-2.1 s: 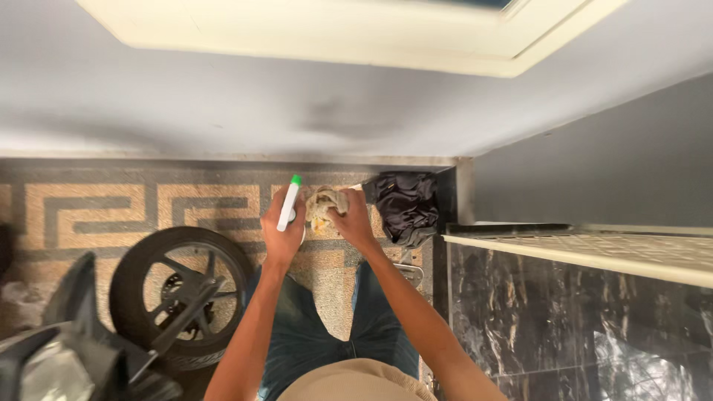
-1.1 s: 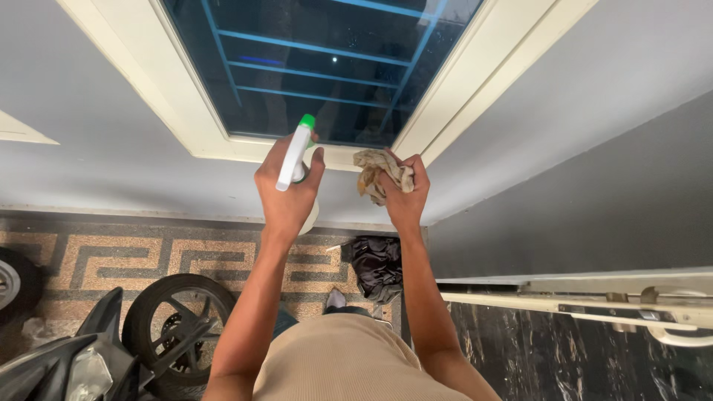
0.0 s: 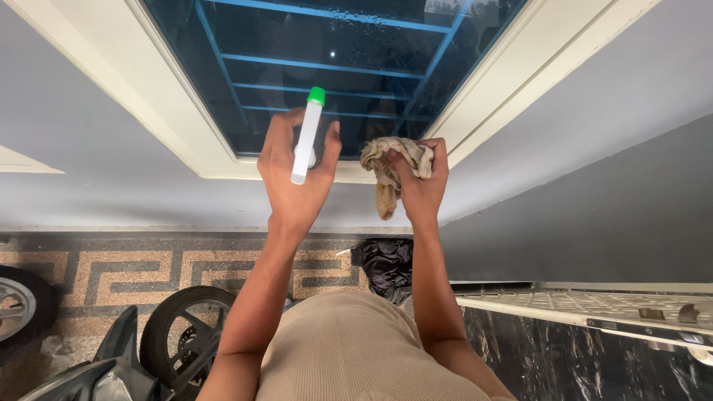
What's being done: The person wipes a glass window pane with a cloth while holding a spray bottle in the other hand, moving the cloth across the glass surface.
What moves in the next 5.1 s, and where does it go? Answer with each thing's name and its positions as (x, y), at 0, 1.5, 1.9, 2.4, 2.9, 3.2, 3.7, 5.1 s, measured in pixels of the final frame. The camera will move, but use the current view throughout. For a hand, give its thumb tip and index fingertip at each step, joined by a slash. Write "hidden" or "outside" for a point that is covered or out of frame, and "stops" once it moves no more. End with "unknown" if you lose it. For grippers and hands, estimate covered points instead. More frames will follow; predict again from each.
white spray bottle with green nozzle: (306, 139) (305, 157) (303, 157) (265, 153) (277, 153) (309, 152) (344, 160) (344, 172)
beige checked cloth: (393, 167) (405, 93) (426, 13) (369, 23) (396, 103) (462, 27) (441, 100) (401, 166)
left hand: (335, 124)/(310, 116) (338, 142)/(322, 129) (337, 142)/(320, 127) (298, 133)/(283, 120) (309, 136)/(296, 123) (341, 140)/(327, 124) (372, 148)/(359, 134) (363, 161)/(353, 150)
right hand: (393, 150)/(412, 152) (375, 95)/(380, 77) (415, 20)/outside (352, 41)/(367, 19) (379, 107)/(397, 93) (439, 52)/(479, 20) (423, 111)/(453, 88) (398, 172)/(405, 152)

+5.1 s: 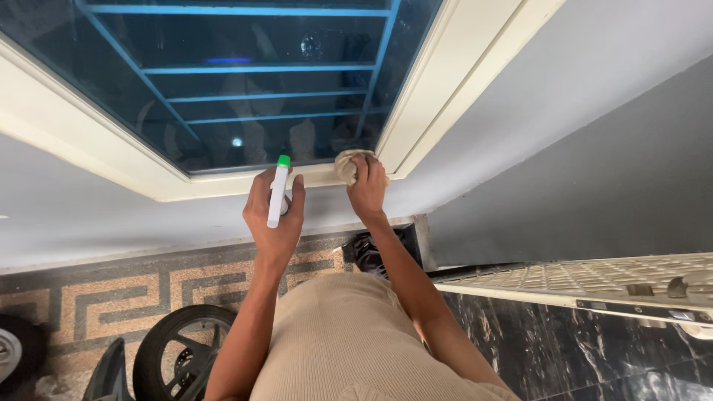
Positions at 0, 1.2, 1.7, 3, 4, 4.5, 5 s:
white spray bottle with green nozzle: (278, 194) (192, 224) (99, 227) outside outside outside (37, 229)
beige checked cloth: (355, 166) (245, 64) (277, 98) (116, 145) (134, 149) (172, 178) (167, 81)
left hand: (298, 178)/(284, 169) (215, 196)/(192, 186) (130, 202)/(112, 190) outside outside (32, 210)/(9, 190) (77, 201)/(61, 187)
right hand: (355, 172)/(356, 152) (253, 89)/(239, 54) (271, 115)/(273, 86) (127, 152)/(93, 130) (139, 155)/(121, 138) (183, 185)/(159, 167) (180, 105)/(153, 71)

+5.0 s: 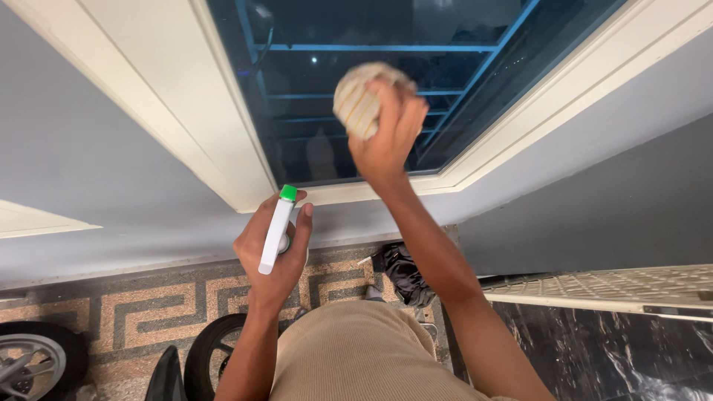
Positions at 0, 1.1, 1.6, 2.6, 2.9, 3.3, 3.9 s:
white spray bottle with green nozzle: (278, 232) (430, 210) (441, 205) (276, 226) (247, 223) (226, 215) (271, 215)
beige checked cloth: (368, 97) (498, 120) (580, 28) (408, 102) (389, 26) (354, 76) (384, 64)
left hand: (308, 206)/(298, 192) (452, 187)/(445, 174) (461, 181)/(453, 169) (299, 195)/(292, 186) (274, 193)/(265, 182) (254, 185)/(248, 175) (297, 187)/(291, 176)
right hand: (362, 118)/(371, 88) (481, 124)/(516, 99) (549, 54)/(614, 16) (390, 110)/(419, 84) (370, 41)/(413, 1) (331, 90)/(361, 61) (365, 82)/(400, 46)

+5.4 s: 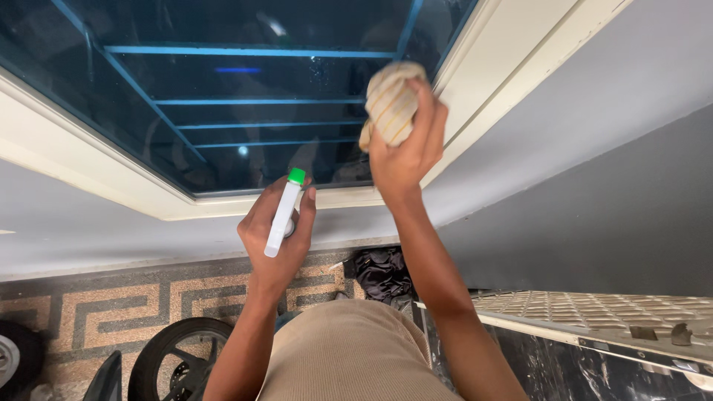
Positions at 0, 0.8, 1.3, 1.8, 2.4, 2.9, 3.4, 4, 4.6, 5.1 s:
white spray bottle with green nozzle: (285, 215) (296, 211) (269, 220) (159, 249) (42, 253) (5, 258) (19, 259) (107, 257) (223, 255) (278, 248)
beige checked cloth: (392, 102) (387, 125) (349, 189) (279, 138) (121, 81) (129, 170) (122, 157) (276, 199) (331, 201) (346, 167)
left hand: (311, 191)/(301, 177) (319, 192)/(311, 178) (287, 202)/(280, 188) (184, 223)/(173, 208) (72, 221)/(59, 207) (38, 227)/(26, 215) (46, 229)/(37, 218) (128, 238)/(119, 223) (240, 236)/(235, 225) (295, 224)/(292, 216)
right hand: (382, 110)/(414, 81) (376, 137)/(402, 109) (341, 195)/(354, 178) (270, 144)/(283, 123) (135, 97)/(112, 62) (136, 170)/(113, 151) (123, 157)/(112, 142) (276, 204)/(270, 190) (330, 208)/(326, 191) (337, 177)/(351, 155)

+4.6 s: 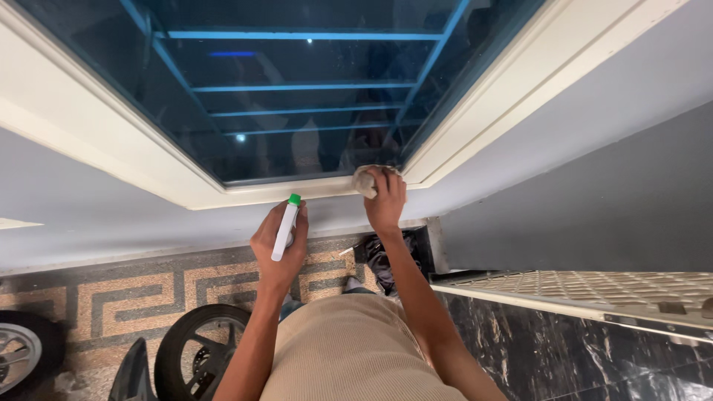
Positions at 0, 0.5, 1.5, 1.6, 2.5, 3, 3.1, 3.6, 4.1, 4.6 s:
white spray bottle with green nozzle: (286, 228) (344, 220) (309, 226) (297, 225) (161, 223) (119, 230) (115, 231) (124, 229) (215, 231) (296, 219)
beige checked cloth: (372, 179) (399, 142) (447, 120) (473, 75) outside (218, 66) (184, 5) (197, 34) (357, 17) (509, 2)
left hand: (302, 209)/(297, 199) (360, 196)/(356, 188) (327, 201)/(321, 190) (316, 198)/(311, 187) (188, 194)/(182, 181) (150, 201)/(144, 188) (147, 201)/(142, 189) (154, 199)/(148, 185) (241, 204)/(236, 190) (316, 192)/(312, 179)
right hand: (369, 187)/(368, 169) (388, 153)/(408, 129) (436, 124)/(471, 97) (454, 87)/(506, 53) (272, 15)/outside (226, 84)/(223, 42) (197, 34)/outside (203, 55)/(191, 10) (335, 43)/outside (494, 2)/outside

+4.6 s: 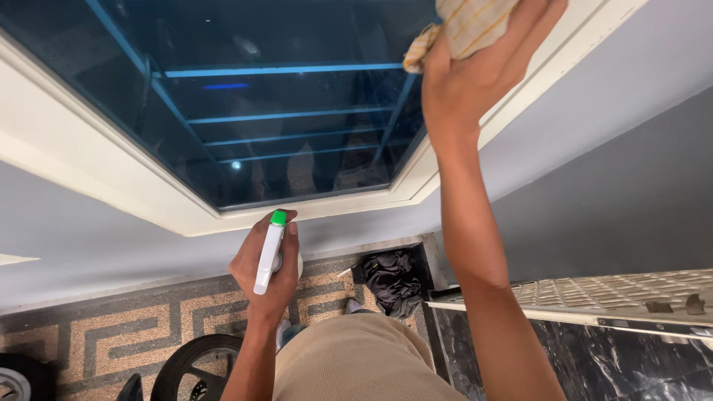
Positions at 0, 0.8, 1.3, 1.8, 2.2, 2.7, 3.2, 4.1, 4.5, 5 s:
white spray bottle with green nozzle: (271, 254) (296, 248) (244, 257) (167, 264) (97, 264) (63, 267) (107, 263) (261, 245) (311, 241) (283, 256)
beige checked cloth: (468, 25) (404, 99) (355, 164) (261, 149) (189, 114) (127, 131) (92, 8) (433, 62) (358, 168) (264, 210)
left hand: (291, 223)/(285, 210) (312, 219)/(309, 206) (263, 226)/(257, 214) (190, 230)/(186, 219) (125, 230)/(119, 217) (92, 232)/(84, 219) (135, 231)/(127, 216) (282, 218)/(279, 207) (335, 220)/(329, 203) (311, 244)/(305, 222)
right hand: (455, 25)/outside (396, 111)/(424, 76) (343, 172)/(362, 147) (253, 156)/(267, 129) (190, 124)/(183, 90) (128, 134)/(104, 105) (122, 37)/outside (408, 83)/(467, 46) (366, 190)/(369, 146) (315, 232)/(291, 212)

